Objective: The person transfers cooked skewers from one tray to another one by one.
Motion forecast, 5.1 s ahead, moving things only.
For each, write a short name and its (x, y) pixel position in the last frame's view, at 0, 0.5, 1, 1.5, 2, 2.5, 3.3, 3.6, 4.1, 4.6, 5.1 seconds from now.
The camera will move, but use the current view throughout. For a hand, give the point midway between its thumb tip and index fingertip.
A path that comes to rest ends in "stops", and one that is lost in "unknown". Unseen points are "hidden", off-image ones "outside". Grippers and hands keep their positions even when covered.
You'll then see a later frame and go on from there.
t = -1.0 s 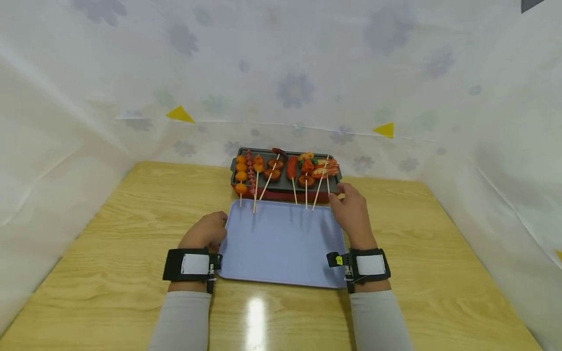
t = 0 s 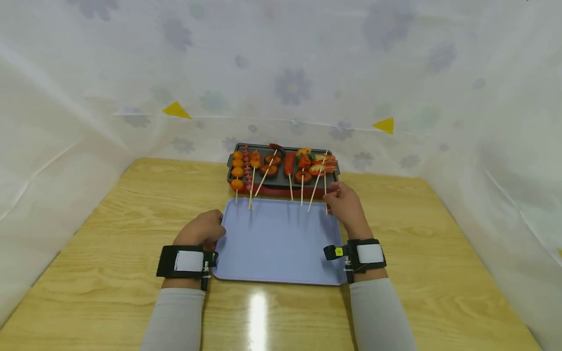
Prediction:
shrimp skewer: (325, 168) (327, 169) (334, 165) (342, 162) (353, 161) (352, 159) (343, 164) (343, 170) (339, 183) (333, 204) (326, 220)
right hand: (330, 190) (328, 192) (333, 193) (340, 193) (345, 195) (346, 195) (346, 199) (343, 207) (341, 216) (339, 234) (336, 248)

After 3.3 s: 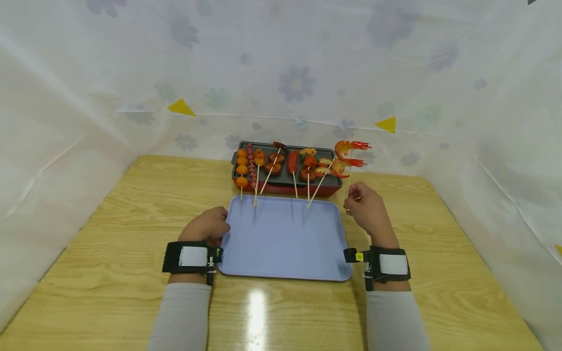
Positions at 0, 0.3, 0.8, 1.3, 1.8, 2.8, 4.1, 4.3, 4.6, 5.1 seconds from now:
shrimp skewer: (348, 163) (348, 168) (344, 181) (338, 202) (331, 218) (331, 225) (324, 227) stops
right hand: (350, 197) (348, 205) (345, 214) (344, 232) (340, 245) (338, 253) (330, 196) (328, 188) (324, 184) (319, 190)

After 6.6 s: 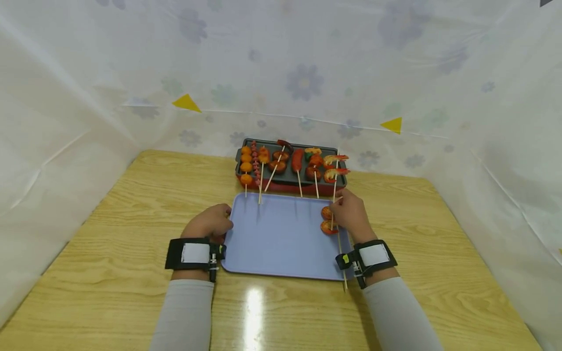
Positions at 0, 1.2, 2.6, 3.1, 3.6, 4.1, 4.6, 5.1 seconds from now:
shrimp skewer: (335, 173) (337, 169) (341, 174) (344, 179) (339, 196) (331, 212) (325, 219) (323, 222)
right hand: (337, 201) (338, 200) (342, 204) (346, 211) (344, 226) (335, 242) (330, 250) (329, 250)

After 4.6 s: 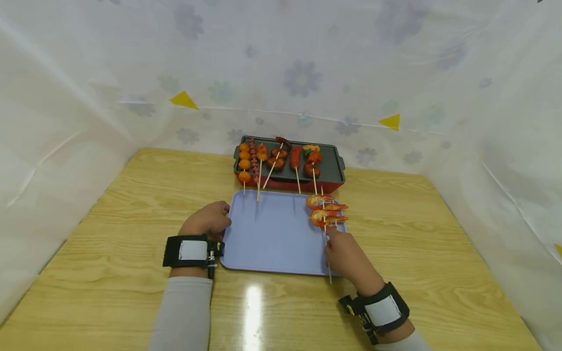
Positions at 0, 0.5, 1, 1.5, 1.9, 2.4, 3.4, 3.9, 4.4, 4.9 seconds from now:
right hand: (329, 246) (328, 246) (323, 230) (322, 220) (323, 200) (325, 178) (315, 182) (313, 185) (312, 188) (312, 192)

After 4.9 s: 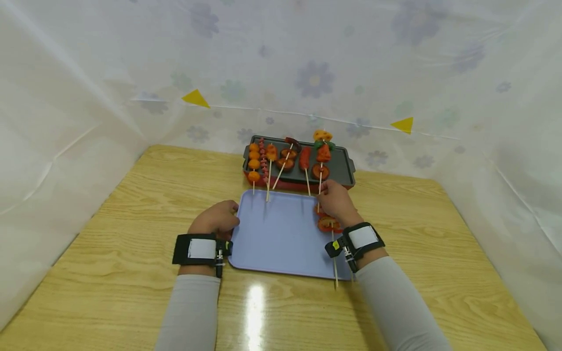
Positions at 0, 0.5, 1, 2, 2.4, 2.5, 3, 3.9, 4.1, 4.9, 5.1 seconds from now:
mixed vegetable and meat skewer: (323, 157) (325, 157) (327, 158) (335, 168) (336, 175) (338, 177) (335, 184) (325, 208) (323, 212) (318, 219) (317, 220)
right hand: (321, 194) (320, 194) (322, 197) (329, 210) (330, 219) (331, 220) (329, 228) (327, 251) (326, 255) (326, 260) (325, 260)

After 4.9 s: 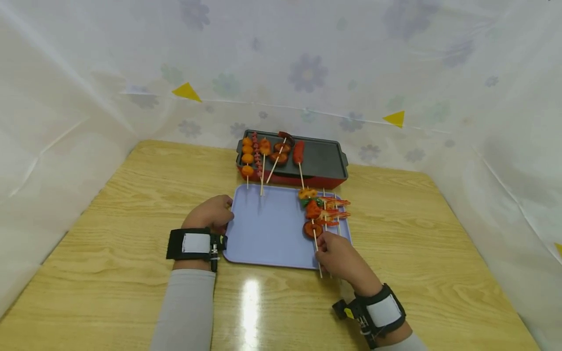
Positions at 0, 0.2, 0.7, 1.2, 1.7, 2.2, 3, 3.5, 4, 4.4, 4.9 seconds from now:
right hand: (320, 252) (319, 252) (316, 246) (314, 224) (316, 213) (317, 195) (311, 171) (305, 169) (305, 175) (303, 181) (305, 186)

